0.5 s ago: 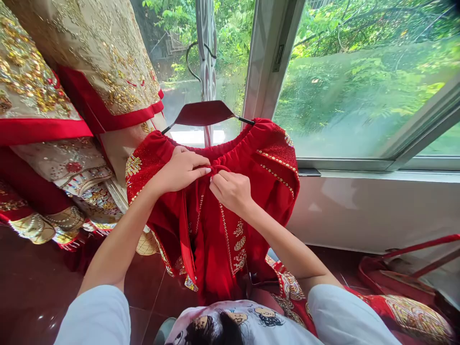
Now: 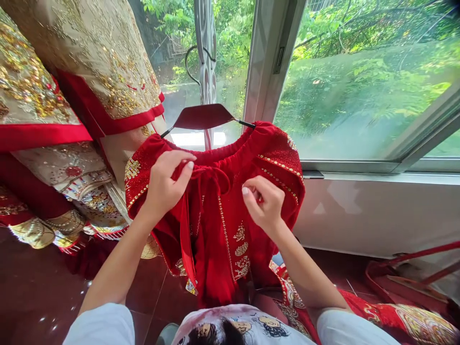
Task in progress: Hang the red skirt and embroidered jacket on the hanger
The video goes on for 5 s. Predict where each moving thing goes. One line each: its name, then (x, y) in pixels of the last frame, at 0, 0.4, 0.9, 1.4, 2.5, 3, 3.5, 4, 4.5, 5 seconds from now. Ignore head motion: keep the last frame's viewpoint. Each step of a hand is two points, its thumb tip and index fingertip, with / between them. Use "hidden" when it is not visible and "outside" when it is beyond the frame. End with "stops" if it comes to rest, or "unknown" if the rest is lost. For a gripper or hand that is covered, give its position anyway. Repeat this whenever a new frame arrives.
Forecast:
red skirt with gold trim: (218, 218) (216, 215) (216, 216) (214, 213) (219, 208) (221, 201) (210, 188) stops
red jacket with gold embroidery: (359, 311) (359, 311) (359, 311) (359, 311) (359, 311) (359, 311) (359, 311) (336, 295) (328, 287) (399, 342)
left hand: (197, 166)/(200, 160) (197, 171)/(196, 171) (192, 172)/(192, 171) (191, 175)/(191, 175) (162, 148)/(154, 150) unknown
right hand: (237, 187)/(239, 194) (229, 173)/(229, 175) (235, 153)/(242, 168) (239, 148)/(245, 164) (280, 131)/(271, 140) (287, 146)/(287, 157) (354, 185)/(344, 180) (369, 319)/(424, 333) (327, 303)/(314, 276) outside

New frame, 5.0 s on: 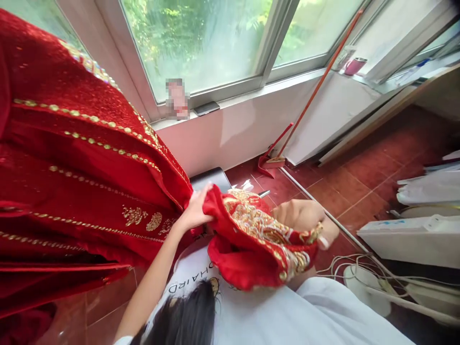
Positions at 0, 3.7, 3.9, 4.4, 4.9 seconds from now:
red jacket with gold embroidery: (255, 240) outside outside outside outside
left hand: (215, 217)/(210, 186) outside unknown

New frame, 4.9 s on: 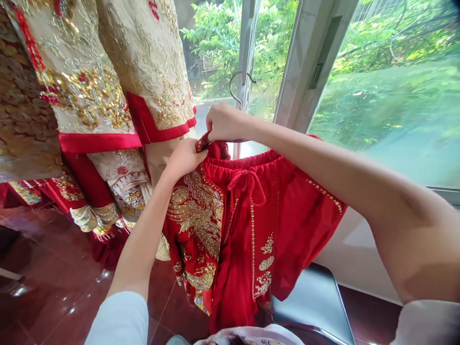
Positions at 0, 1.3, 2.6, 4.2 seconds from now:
dark red hanger with metal hook: (234, 137) (244, 128) (255, 127) (257, 128)
left hand: (208, 153)/(204, 158) (214, 156)/(209, 156) (253, 140)/(261, 116) (256, 151)/(271, 122)
right hand: (208, 140)/(208, 136) (242, 157)/(245, 161) (263, 112)/(265, 133) (274, 143)/(264, 148)

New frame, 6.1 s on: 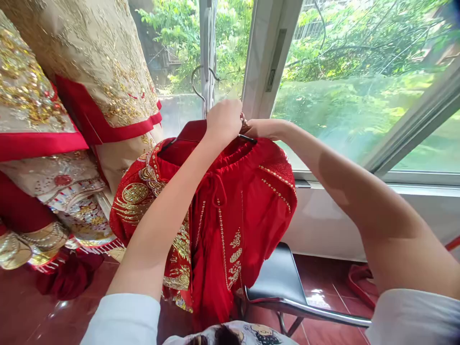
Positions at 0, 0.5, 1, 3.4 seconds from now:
red jacket with gold embroidery: (151, 211) (157, 205) (166, 214) (219, 210)
left hand: (236, 120)/(237, 118) (245, 109)/(240, 111) (271, 130)/(270, 107) (184, 131)/(169, 145)
right hand: (236, 145)/(241, 141) (254, 139)/(257, 135) (306, 117)/(312, 126) (236, 140)/(253, 147)

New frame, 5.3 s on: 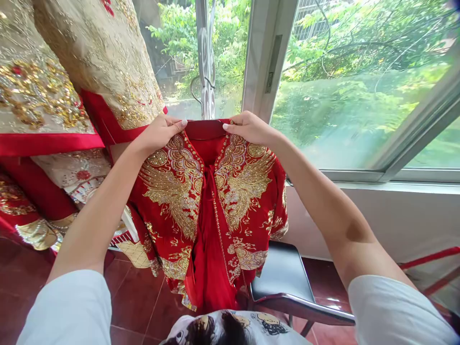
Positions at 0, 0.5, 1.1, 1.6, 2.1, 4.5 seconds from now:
red jacket with gold embroidery: (216, 201) (214, 196) (213, 197) (214, 197) (217, 195) (217, 185)
left hand: (192, 120)/(179, 135) (184, 110)/(171, 127) (184, 159)/(173, 138) (192, 224)/(189, 227) unknown
right hand: (216, 128)/(235, 132) (222, 111)/(230, 121) (242, 152)/(244, 135) (233, 215)/(234, 225) (205, 221)/(211, 232) (237, 278)/(237, 271)

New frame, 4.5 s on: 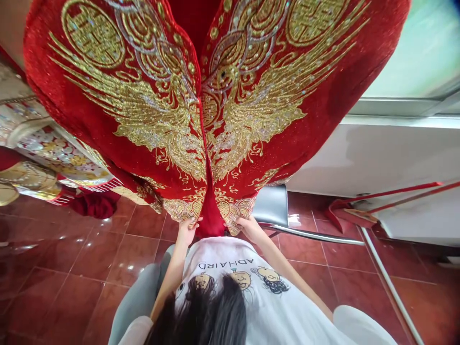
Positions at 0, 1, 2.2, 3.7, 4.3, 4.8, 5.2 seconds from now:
red jacket with gold embroidery: (212, 120) (212, 132) (210, 132) (208, 127) (208, 127) (201, 119) (191, 112)
left hand: (195, 218)/(192, 219) (215, 214)/(210, 208) (212, 213)/(204, 205) unknown
right hand: (232, 219)/(231, 212) (221, 219)/(223, 208) (221, 217)/(222, 222) (215, 219)/(218, 224) (212, 202)/(212, 207) (199, 140)/(199, 149) (195, 87)/(197, 84)

